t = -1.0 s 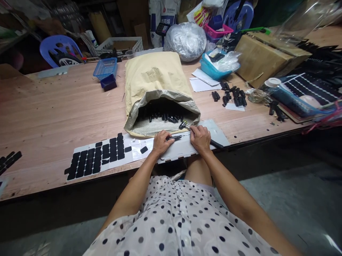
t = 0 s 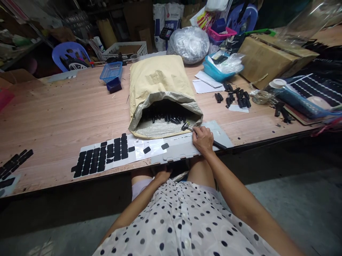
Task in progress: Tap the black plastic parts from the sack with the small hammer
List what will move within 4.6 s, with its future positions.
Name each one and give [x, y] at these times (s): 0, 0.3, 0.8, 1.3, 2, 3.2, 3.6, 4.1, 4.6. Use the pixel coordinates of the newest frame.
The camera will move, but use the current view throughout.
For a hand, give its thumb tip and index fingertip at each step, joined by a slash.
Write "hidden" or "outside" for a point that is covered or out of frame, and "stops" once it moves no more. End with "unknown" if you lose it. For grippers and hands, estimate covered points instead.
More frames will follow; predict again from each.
small hammer with black handle: [205, 138] [206, 138] [204, 138] [204, 137] [204, 138] [203, 150] [200, 150] [209, 139] [207, 137]
black plastic part: hidden hidden hidden [152, 121] [175, 141] [178, 140] stops
right hand: [194, 132]/[192, 129] [194, 133]/[192, 130] [193, 133]/[191, 130] [193, 132]/[191, 129] [193, 132]/[191, 129] [191, 142]/[185, 138] [188, 144]/[182, 140] [197, 131]/[193, 128] [196, 131]/[194, 128]

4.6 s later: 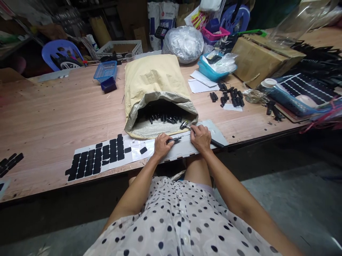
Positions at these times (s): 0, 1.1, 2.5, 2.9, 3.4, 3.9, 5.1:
small hammer with black handle: [203, 137] [203, 137] [203, 138] [198, 147] [194, 149] [204, 136] [203, 136]
left hand: [172, 142]/[173, 141] [156, 132]/[159, 130] [171, 142]/[172, 139] [173, 142]/[173, 140] [173, 142]/[173, 140] [171, 138]/[172, 140] [174, 171]/[176, 171]
right hand: [192, 131]/[190, 127] [192, 131]/[190, 128] [192, 131]/[188, 128] [186, 140]/[181, 137] [182, 142]/[177, 139] [192, 130]/[190, 127] [191, 130]/[190, 127]

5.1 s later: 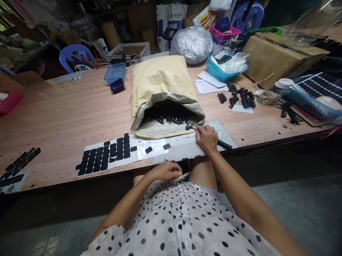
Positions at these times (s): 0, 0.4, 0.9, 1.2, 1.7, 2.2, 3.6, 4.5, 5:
small hammer with black handle: [209, 137] [208, 138] [208, 137] [208, 137] [210, 138] [204, 150] [211, 138] stops
black plastic part: [160, 121] [160, 121] [176, 139] [177, 141] [177, 141] [178, 140] [177, 138] [186, 174] hidden
left hand: [179, 172]/[180, 172] [157, 124]/[161, 120] [174, 140]/[174, 139] [176, 143]/[177, 140] [177, 142]/[178, 140] [178, 142]/[179, 139] [174, 136]/[174, 143] [185, 174]/[183, 176] [180, 179]/[180, 180]
right hand: [197, 131]/[196, 128] [197, 131]/[195, 128] [196, 131]/[195, 128] [197, 131]/[195, 128] [199, 131]/[196, 126] [193, 143]/[187, 137] [199, 132]/[196, 128] stops

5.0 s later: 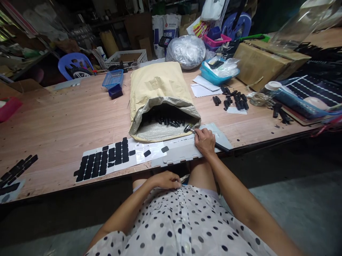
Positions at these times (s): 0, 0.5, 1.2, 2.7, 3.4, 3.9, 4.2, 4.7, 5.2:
black plastic part: hidden hidden [163, 130] [176, 141] stops
left hand: [180, 183]/[180, 183] [158, 119]/[157, 122] [164, 127]/[160, 130] [172, 145]/[174, 141] [172, 143]/[174, 141] [171, 140]/[174, 141] [172, 141]/[174, 145] [172, 142]/[174, 140] [173, 144]/[175, 141]

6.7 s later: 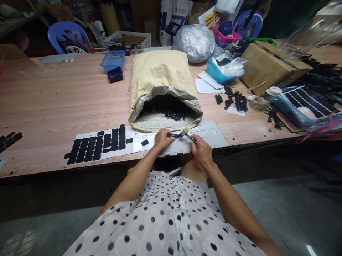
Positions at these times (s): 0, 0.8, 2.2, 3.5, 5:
small hammer with black handle: [200, 146] [194, 147] [204, 137] [203, 138] [199, 147]
left hand: [174, 138]/[172, 137] [174, 139]/[173, 138] [175, 139]/[173, 146] [159, 106]/[157, 107] [172, 139]/[173, 136]
right hand: [192, 141]/[189, 137] [184, 141]/[178, 135] [194, 131]/[190, 126] [192, 132]/[189, 127] [191, 138]/[186, 133]

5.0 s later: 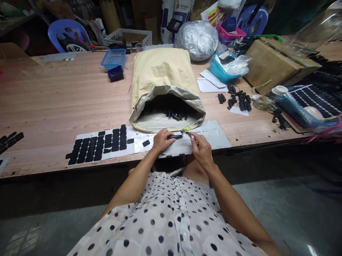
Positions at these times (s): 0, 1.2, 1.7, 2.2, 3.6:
small hammer with black handle: [201, 147] [209, 137] [206, 137] [206, 136] [207, 139]
left hand: [173, 139]/[174, 136] [173, 139]/[175, 136] [170, 132]/[170, 140] [168, 131]/[168, 142] unknown
right hand: [192, 138]/[188, 133] [197, 128]/[193, 124] [196, 129]/[193, 125] [195, 129]/[193, 124] [196, 132]/[193, 127]

